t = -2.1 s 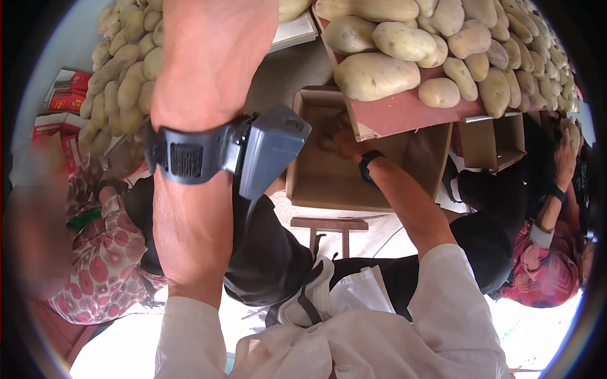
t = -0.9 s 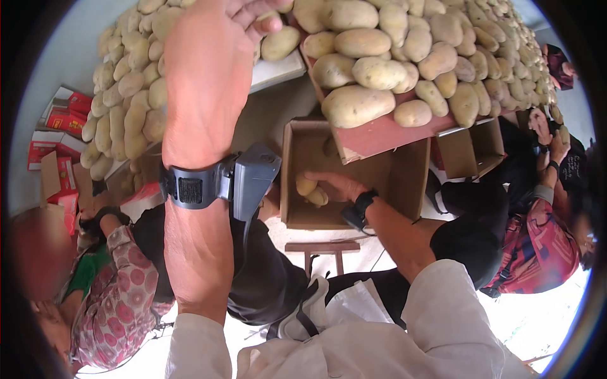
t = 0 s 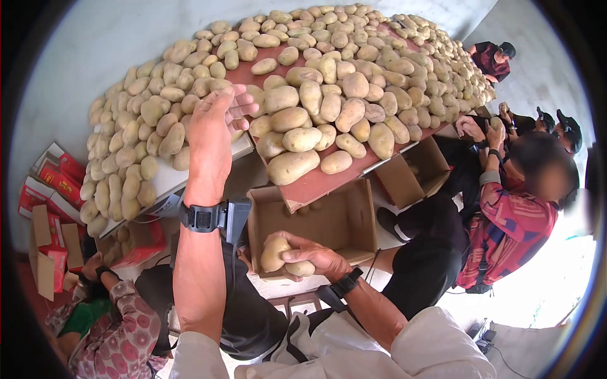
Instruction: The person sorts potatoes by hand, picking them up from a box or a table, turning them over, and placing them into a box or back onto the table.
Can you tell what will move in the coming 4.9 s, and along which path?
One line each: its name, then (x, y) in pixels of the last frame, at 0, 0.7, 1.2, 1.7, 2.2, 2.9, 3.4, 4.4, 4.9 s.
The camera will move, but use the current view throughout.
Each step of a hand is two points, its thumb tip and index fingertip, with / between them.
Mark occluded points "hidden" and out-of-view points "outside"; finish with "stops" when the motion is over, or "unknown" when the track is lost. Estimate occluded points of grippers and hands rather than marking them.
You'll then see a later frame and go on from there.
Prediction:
yellowish oval potato: (274, 253) (313, 167) (305, 106) (314, 115) (312, 114) (294, 108) (296, 111) (289, 103) (275, 108)
pale oval potato: (300, 268) (342, 160) (391, 122) (407, 134) (385, 141) (378, 137) (387, 137) (383, 133) (380, 133)
left hand: (228, 91)/(242, 90) (338, 125)/(335, 111) (301, 82)/(316, 87) (314, 90)/(321, 93) (308, 86)/(319, 90) (286, 79)/(299, 81) (287, 83)/(303, 86) (277, 77)/(295, 80) (260, 93)/(278, 85)
right hand: (285, 254)/(267, 243) (337, 119)/(320, 135) (402, 98)/(383, 102) (410, 108)/(402, 113) (381, 112)/(377, 120) (379, 110)/(371, 118) (388, 104)/(378, 115) (386, 103)/(377, 114) (382, 103)/(374, 114)

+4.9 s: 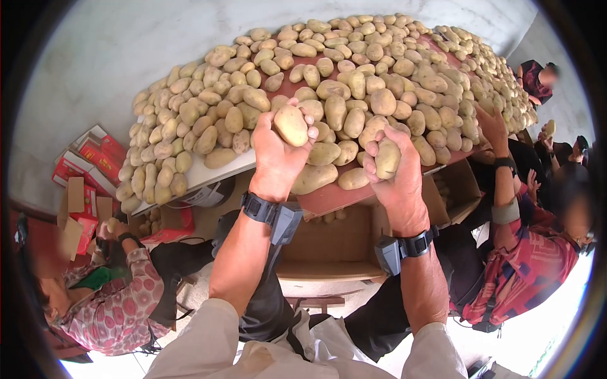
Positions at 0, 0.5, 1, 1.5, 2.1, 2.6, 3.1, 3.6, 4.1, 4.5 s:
yellowish oval potato: (290, 125) (288, 131) (304, 122) (300, 120) (301, 122) (307, 122) (299, 110) stops
pale oval potato: (387, 158) (384, 160) (374, 146) (375, 141) (376, 149) (371, 149) (374, 148) (376, 148) (356, 134) (331, 130)
left hand: (277, 110)/(294, 103) (275, 114)/(292, 110) (285, 106)/(300, 101) (281, 99)/(294, 102) (286, 101)/(295, 103) (290, 103)/(301, 105) (268, 98)/(283, 97) (283, 98)/(297, 89) (363, 157)/(355, 122) (341, 130)/(337, 122)
right hand: (392, 127)/(383, 138) (389, 129)/(380, 139) (391, 131)/(377, 129) (393, 123)/(374, 123) (385, 129)/(371, 130) (381, 128)/(365, 130) (383, 129)/(368, 130) (387, 128)/(371, 128) (379, 132)/(372, 120) (387, 126)/(369, 114)

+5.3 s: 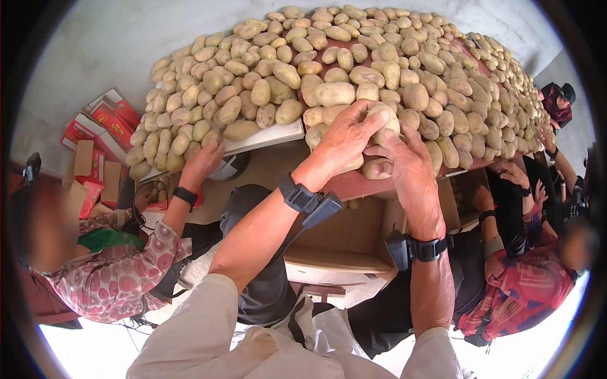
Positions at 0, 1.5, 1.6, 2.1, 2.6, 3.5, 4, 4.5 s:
pale oval potato: (383, 122) (368, 122) (360, 121) (341, 108) (338, 110) (328, 107) (323, 91) hidden
left hand: (385, 111)/(388, 113) (372, 100)/(381, 108) (365, 95)/(374, 106) (340, 79)/(352, 95) (337, 77)/(347, 97) (322, 76)/(338, 93) (295, 69)/(318, 73) (275, 51)/(290, 53)
right hand: (390, 132)/(385, 124) (409, 124)/(406, 113) (408, 125)/(405, 114) (404, 128)/(403, 115) (401, 130)/(400, 117) (400, 135)/(393, 122) (400, 135)/(393, 122) (405, 135)/(401, 121)

